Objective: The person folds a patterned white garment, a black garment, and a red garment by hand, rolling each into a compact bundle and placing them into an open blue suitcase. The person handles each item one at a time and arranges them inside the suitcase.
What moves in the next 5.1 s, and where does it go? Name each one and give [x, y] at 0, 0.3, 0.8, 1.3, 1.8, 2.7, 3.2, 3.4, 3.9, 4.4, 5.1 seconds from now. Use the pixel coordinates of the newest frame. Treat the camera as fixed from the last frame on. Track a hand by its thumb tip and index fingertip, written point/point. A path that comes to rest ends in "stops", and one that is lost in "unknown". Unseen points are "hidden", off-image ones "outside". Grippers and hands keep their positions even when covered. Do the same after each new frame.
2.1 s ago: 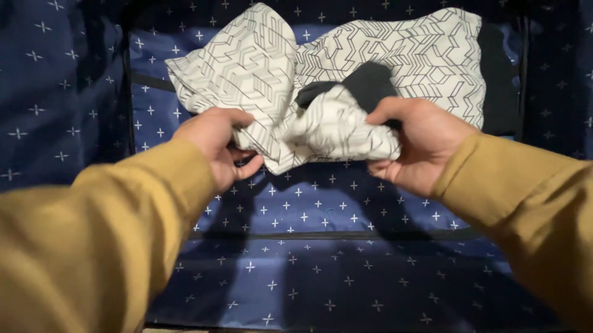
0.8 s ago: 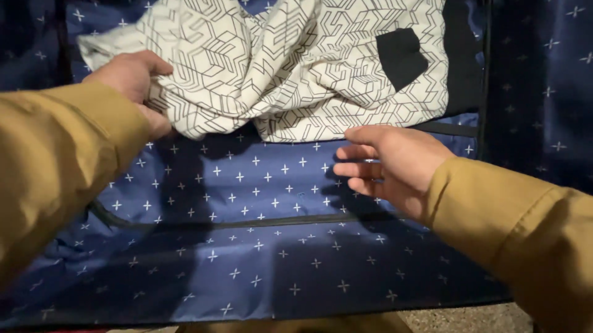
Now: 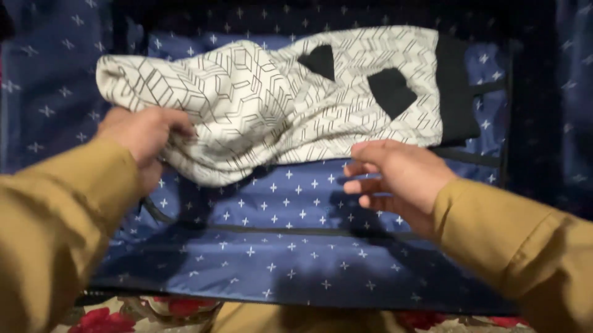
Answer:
white geometric-patterned garment: [283, 104] [266, 101] [220, 146] [152, 193] [293, 219] [308, 291] outside outside outside outside outside
left hand: [193, 117]/[193, 112] [154, 75]/[153, 67] [53, 87]/[159, 62] unknown
right hand: [354, 147]/[349, 156] [328, 138]/[329, 134] [267, 137]/[296, 71] [243, 332]/[307, 101] [361, 288]/[325, 230] [381, 321]/[380, 242] [451, 300]/[382, 294] [457, 297]/[386, 290] outside/[328, 312] outside outside

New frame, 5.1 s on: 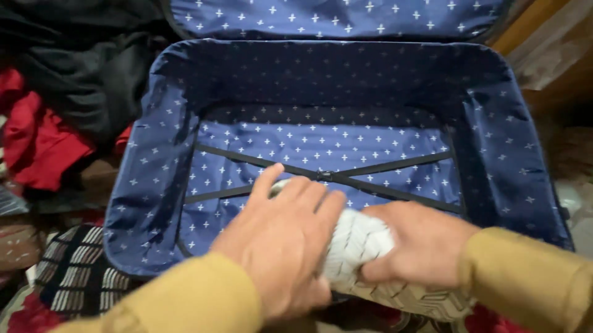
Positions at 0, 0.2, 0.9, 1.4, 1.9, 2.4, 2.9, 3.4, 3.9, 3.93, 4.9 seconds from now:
white geometric-patterned garment: [361, 250] [370, 255] [351, 216] [319, 210] [321, 222] [314, 212] [284, 211] [298, 205] [293, 193] [297, 192] [284, 183]
left hand: [322, 299]/[333, 204] [308, 270]/[338, 187] [311, 211]/[266, 136] [268, 139]/[306, 152] [275, 148]/[311, 152] [263, 140]/[308, 150] [232, 120]/[272, 141] [286, 112]/[316, 136] [245, 125]/[289, 133] [245, 125]/[290, 134] [343, 160]/[228, 162]
right hand: [360, 284]/[354, 254] [366, 276]/[354, 268] [342, 235]/[351, 197] [326, 217]/[305, 203] [341, 188]/[306, 222] [330, 179]/[301, 202] [295, 257]/[310, 186] [302, 232]/[307, 175] [379, 138]/[305, 191] [385, 136]/[308, 189] [306, 207]/[337, 159]

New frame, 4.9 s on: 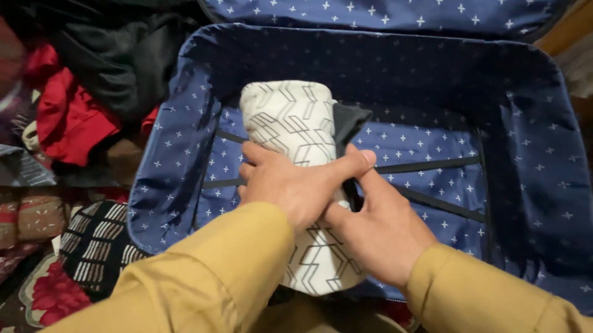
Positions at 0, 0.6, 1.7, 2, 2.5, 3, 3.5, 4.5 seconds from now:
white geometric-patterned garment: [301, 180] [296, 174] [265, 108] [252, 114] [255, 114] [268, 100] [256, 107] [256, 80]
left hand: [365, 160]/[245, 155] [337, 145]/[243, 144] [284, 98]/[232, 91] [266, 107]/[216, 95] [263, 108]/[213, 100] [287, 152]/[281, 108] [267, 154]/[272, 142] [214, 71]/[202, 62]
right hand: [323, 207]/[356, 158] [321, 196]/[330, 156] [304, 141]/[292, 110] [323, 135]/[308, 114] [331, 116]/[315, 99] [328, 116]/[315, 104] [327, 119]/[314, 109] [295, 134]/[283, 114]

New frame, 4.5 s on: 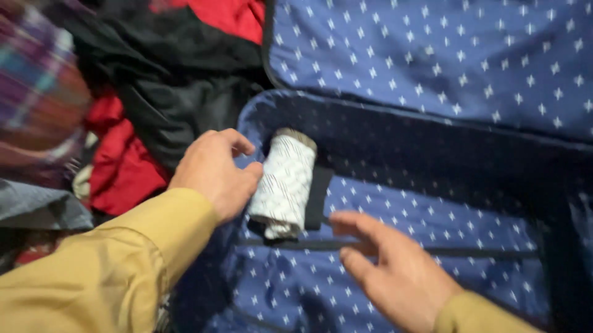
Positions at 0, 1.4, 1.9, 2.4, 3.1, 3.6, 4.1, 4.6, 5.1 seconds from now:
black garment: [176, 83] [389, 233] outside outside outside outside outside outside outside
left hand: [260, 164]/[249, 148] [366, 223]/[365, 173] outside/[346, 286] outside outside outside [421, 296]/[395, 273] [374, 291]/[341, 291] [499, 293]/[474, 332]
right hand: [340, 253]/[327, 218] [475, 247]/[460, 259] outside outside/[555, 291] outside/[564, 321] outside/[588, 317] outside/[573, 326] outside [521, 314]/[501, 321]

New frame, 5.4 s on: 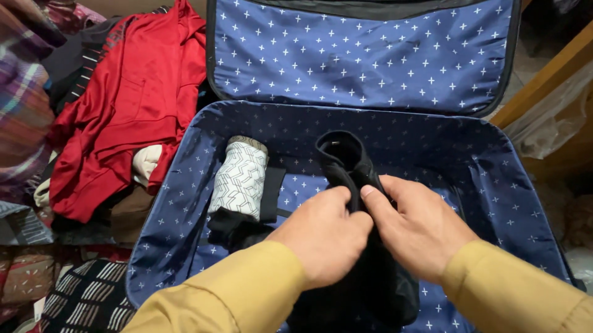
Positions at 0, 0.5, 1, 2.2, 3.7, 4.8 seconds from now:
black garment: [357, 245] [352, 246] [345, 257] [333, 247] [342, 236] [326, 226]
left hand: [368, 214]/[367, 218] [341, 218]/[350, 211] [336, 205]/[332, 203] [316, 192]/[313, 163] [266, 193]/[274, 183] [243, 149]/[252, 155]
right hand: [370, 196]/[369, 215] [368, 198]/[362, 203] [354, 213]/[356, 208] [357, 202]/[361, 198] [429, 217]/[424, 201] [411, 235]/[423, 213]

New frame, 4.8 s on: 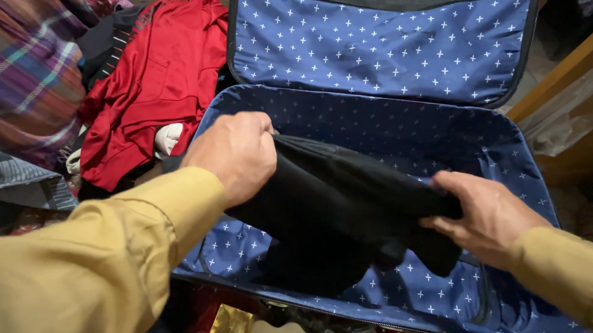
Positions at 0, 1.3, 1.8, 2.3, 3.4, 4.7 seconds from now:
black garment: [338, 208] [343, 194] [353, 192] [349, 163] [346, 195] [361, 183]
left hand: [263, 129]/[270, 137] [321, 136]/[300, 117] [337, 108]/[321, 116] [322, 46]/[300, 39] [353, 131]/[324, 118] [349, 64]/[364, 96]
right hand: [421, 222]/[433, 202] [414, 166]/[407, 164] [416, 155]/[411, 162] [458, 169]/[469, 146] [377, 146]/[376, 129] [344, 205]/[362, 130]

